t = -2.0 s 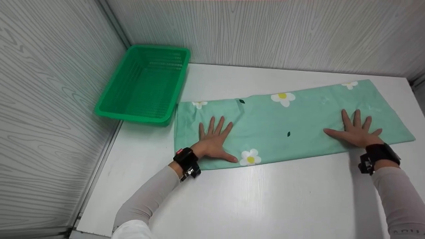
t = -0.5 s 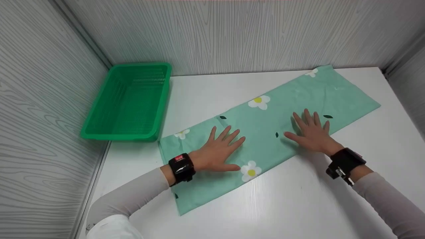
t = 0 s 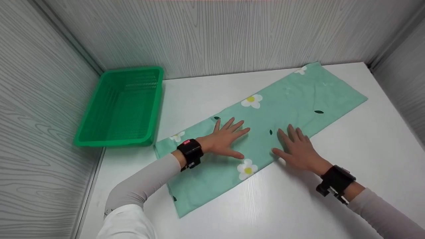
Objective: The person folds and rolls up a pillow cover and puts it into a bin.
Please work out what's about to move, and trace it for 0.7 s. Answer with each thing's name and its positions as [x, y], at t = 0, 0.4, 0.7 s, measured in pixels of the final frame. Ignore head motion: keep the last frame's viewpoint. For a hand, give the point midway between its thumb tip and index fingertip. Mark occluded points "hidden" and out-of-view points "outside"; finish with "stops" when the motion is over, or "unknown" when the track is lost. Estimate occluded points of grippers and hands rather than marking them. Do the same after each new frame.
right hand: [274, 137] [270, 147] [271, 142]

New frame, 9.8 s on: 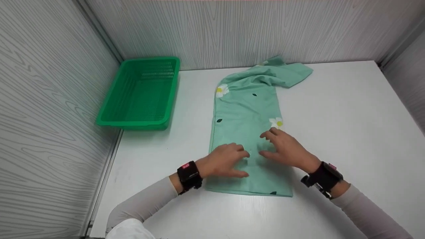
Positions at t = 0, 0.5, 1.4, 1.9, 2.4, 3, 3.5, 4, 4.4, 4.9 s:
left hand: [245, 163] [248, 185] [245, 177] [241, 175] [227, 175] [221, 169] [214, 166] [219, 171] [230, 172] [231, 169]
right hand: [258, 143] [260, 170] [263, 176] [267, 177] [277, 178] [280, 171] [280, 169] [285, 169] [277, 173] [267, 175]

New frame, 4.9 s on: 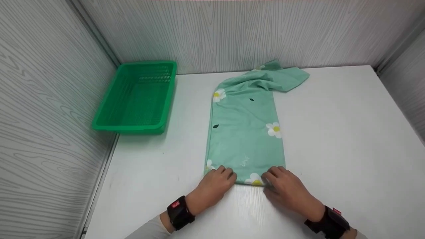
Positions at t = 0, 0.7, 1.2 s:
left hand: [227, 175] [229, 171] [220, 167]
right hand: [263, 181] [263, 172] [266, 170]

